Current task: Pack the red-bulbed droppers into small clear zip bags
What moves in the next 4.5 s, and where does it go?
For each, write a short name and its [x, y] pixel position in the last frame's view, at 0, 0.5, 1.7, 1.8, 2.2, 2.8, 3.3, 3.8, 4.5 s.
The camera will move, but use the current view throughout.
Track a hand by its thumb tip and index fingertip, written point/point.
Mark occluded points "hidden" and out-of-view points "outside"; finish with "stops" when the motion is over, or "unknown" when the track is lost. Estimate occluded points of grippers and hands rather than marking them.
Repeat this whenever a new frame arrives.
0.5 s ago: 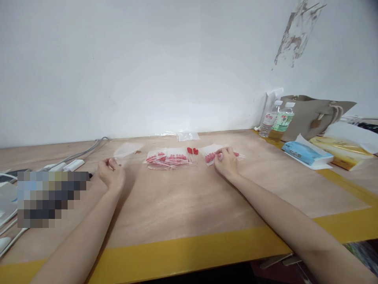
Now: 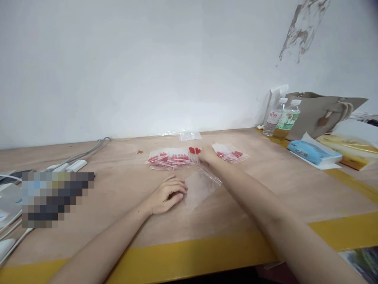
red-bulbed dropper: [199, 155] hidden [219, 173] [217, 174] [213, 176] [211, 178] [206, 181] [206, 182] [203, 188]
left hand: [184, 194]/[189, 195] [188, 196]/[194, 187] [190, 197]/[194, 183] [190, 195]/[194, 183] [191, 197]/[196, 181] [191, 196]/[195, 180] [191, 196]/[197, 181] [191, 196]/[197, 183] [189, 195]/[197, 188]

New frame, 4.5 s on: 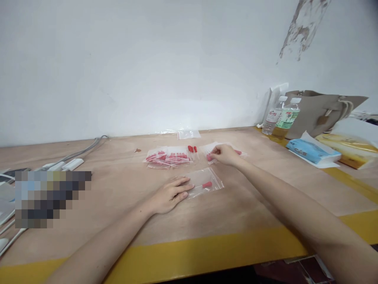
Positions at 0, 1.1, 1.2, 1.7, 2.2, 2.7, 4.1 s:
red-bulbed dropper: [196, 153] [226, 164] [225, 164] [213, 177] [201, 182] stops
red-bulbed dropper: [193, 154] [193, 154] [193, 154] [193, 154] [193, 154] [193, 154] [222, 168]
left hand: [187, 194]/[195, 186] [187, 193]/[191, 183] stops
right hand: [211, 157]/[211, 159] [223, 163]/[231, 154] [222, 164]/[229, 157] [219, 179]/[218, 176] [216, 176]/[213, 174] [189, 151]/[194, 146] [225, 164]/[230, 161]

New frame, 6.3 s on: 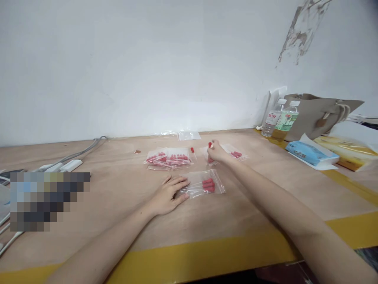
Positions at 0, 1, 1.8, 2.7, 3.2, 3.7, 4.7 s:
red-bulbed dropper: [209, 153] [210, 176] [200, 178] [199, 176] [199, 176] [198, 176] hidden
red-bulbed dropper: [193, 154] [193, 154] [193, 154] [230, 157] [215, 172] [205, 177] hidden
right hand: [207, 151]/[208, 141] [214, 175]/[216, 173] [216, 161]/[213, 163] [227, 156]/[233, 145] [219, 165]/[219, 165] [210, 172]/[213, 172] [208, 176]/[212, 176]

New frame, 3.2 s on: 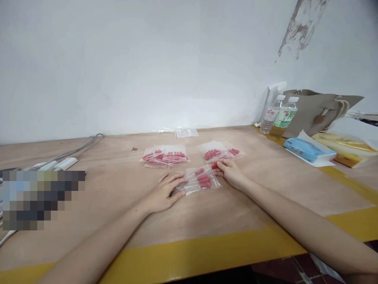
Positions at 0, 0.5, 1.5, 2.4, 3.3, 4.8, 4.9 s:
small clear zip bag: [199, 180] [198, 180] [195, 180] [195, 179] [183, 158] stops
red-bulbed dropper: [210, 170] [201, 175] hidden hidden hidden hidden hidden
pile of filled zip bags: [164, 156] [164, 156] [164, 156] [136, 161] stops
small clear zip bag of droppers: hidden hidden [174, 153] [153, 157] stops
right hand: [216, 163]/[216, 163] [207, 170]/[209, 170] [204, 174]/[208, 173] [205, 167]/[212, 172] [196, 163]/[196, 164] [198, 160]/[200, 163] [195, 163]/[196, 163]

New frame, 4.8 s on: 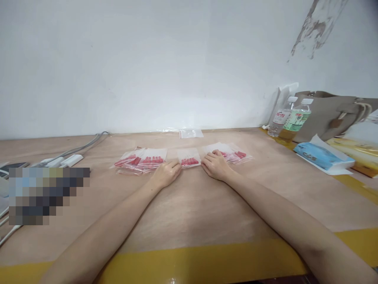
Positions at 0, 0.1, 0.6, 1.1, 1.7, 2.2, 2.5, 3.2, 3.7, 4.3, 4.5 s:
small clear zip bag: [189, 158] [189, 158] [187, 158] [190, 159] [197, 157] [210, 153] stops
small clear zip bag of droppers: [154, 157] [154, 157] [154, 157] [154, 157] [155, 157] [162, 156] [187, 157] [188, 157] [186, 158] [183, 156] [183, 156]
left hand: [182, 167]/[181, 169] [182, 168]/[181, 170] [181, 168]/[181, 169] [181, 168]/[180, 170] [160, 168]/[165, 162] [170, 157]/[172, 157] [197, 161]/[200, 162] [178, 167]/[179, 168] stops
right hand: [203, 162]/[205, 165] [199, 165]/[201, 164] [185, 166]/[186, 167] [204, 162]/[205, 166] [209, 160]/[208, 162] [213, 162]/[218, 156] [202, 166]/[201, 161] [200, 161]/[200, 163] [185, 164]/[186, 166] [182, 163]/[183, 164] [180, 162]/[180, 164]

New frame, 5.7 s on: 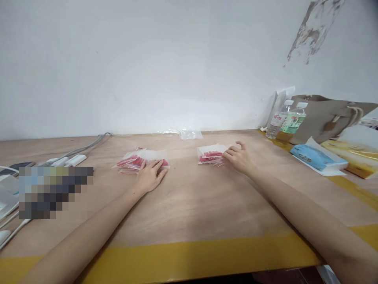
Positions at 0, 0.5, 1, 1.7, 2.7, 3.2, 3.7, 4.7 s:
small clear zip bag of droppers: [212, 152] [210, 151] [210, 151] [210, 151] [210, 151] [208, 152] [193, 153] [189, 150]
small clear zip bag of droppers: [157, 159] [182, 158] [183, 158] [182, 158] [183, 158] [184, 159] [173, 153] [170, 151]
left hand: [166, 170]/[165, 162] [188, 168]/[191, 160] [188, 168]/[191, 165] [191, 167]/[191, 167] [175, 166]/[175, 168] [176, 166]/[180, 162] [171, 162]/[175, 157] [119, 148]/[118, 146]
right hand: [224, 155]/[225, 157] [194, 165]/[195, 165] [196, 162]/[198, 165] [194, 163]/[193, 164] [197, 163]/[197, 165] [203, 163]/[203, 152] [193, 157]/[186, 155] [197, 168]/[191, 161]

